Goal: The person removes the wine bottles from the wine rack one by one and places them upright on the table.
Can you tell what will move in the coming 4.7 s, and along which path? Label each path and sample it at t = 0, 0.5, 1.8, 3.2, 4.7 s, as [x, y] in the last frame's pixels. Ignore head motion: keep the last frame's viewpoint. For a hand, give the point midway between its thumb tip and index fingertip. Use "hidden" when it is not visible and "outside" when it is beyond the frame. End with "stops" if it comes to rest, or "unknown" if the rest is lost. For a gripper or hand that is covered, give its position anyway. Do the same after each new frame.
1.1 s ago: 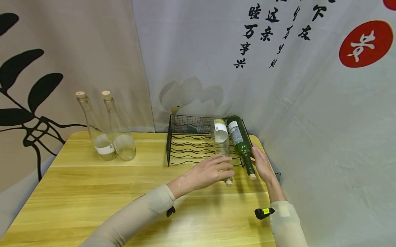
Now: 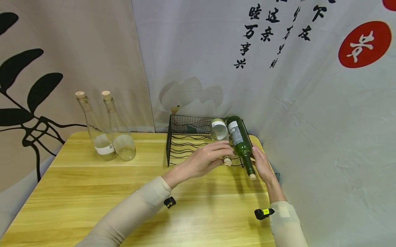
clear glass bottle with cork: [220, 135] [219, 130] [213, 125] [208, 126] [186, 148]
left hand: [224, 157] [220, 147] [206, 124] [196, 117] [178, 128]

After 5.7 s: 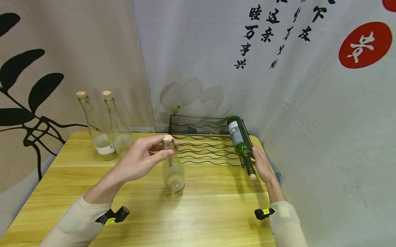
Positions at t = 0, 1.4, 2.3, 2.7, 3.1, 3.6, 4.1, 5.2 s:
clear glass bottle with cork: [173, 170] [166, 177] [166, 176] [167, 176] [166, 174] [165, 167] [163, 162] [159, 153]
left hand: [173, 150] [169, 155] [169, 154] [168, 155] [166, 153] [164, 144] [160, 140] [157, 131]

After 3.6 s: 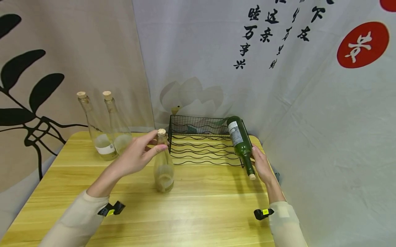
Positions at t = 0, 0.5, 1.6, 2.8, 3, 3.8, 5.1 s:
clear glass bottle with cork: [164, 167] [162, 162] [158, 153] [153, 146] [152, 144] [145, 138] [141, 135]
left hand: [163, 144] [159, 140] [156, 130] [150, 121] [147, 119] [140, 115] [135, 113]

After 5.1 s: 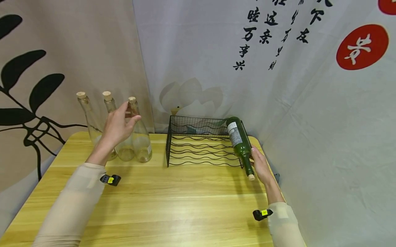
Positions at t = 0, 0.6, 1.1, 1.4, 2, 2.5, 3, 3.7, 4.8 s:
left hand: [135, 113] [134, 113] [135, 109] [133, 105] [132, 103] [138, 104] [153, 114] [184, 137] [218, 163]

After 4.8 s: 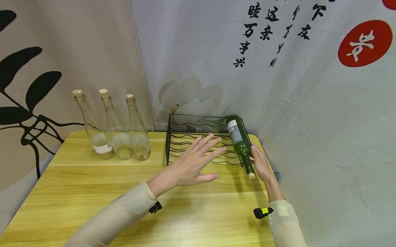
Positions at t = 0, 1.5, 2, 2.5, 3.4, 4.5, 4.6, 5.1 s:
left hand: [218, 162] [244, 172] [246, 170] [246, 165] [244, 163] [242, 159] [242, 158] [241, 150]

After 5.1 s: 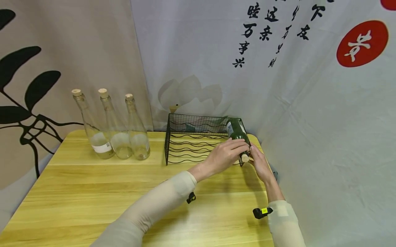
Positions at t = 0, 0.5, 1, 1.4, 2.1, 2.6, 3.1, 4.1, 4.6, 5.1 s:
green wine bottle: [238, 134] [237, 131] [235, 129] [234, 128] [231, 129] [228, 130] [226, 133] [209, 143] [196, 157] [188, 169]
left hand: [240, 150] [237, 143] [235, 136] [233, 133] [228, 131] [222, 128] [218, 130] [196, 137] [186, 148] [179, 162]

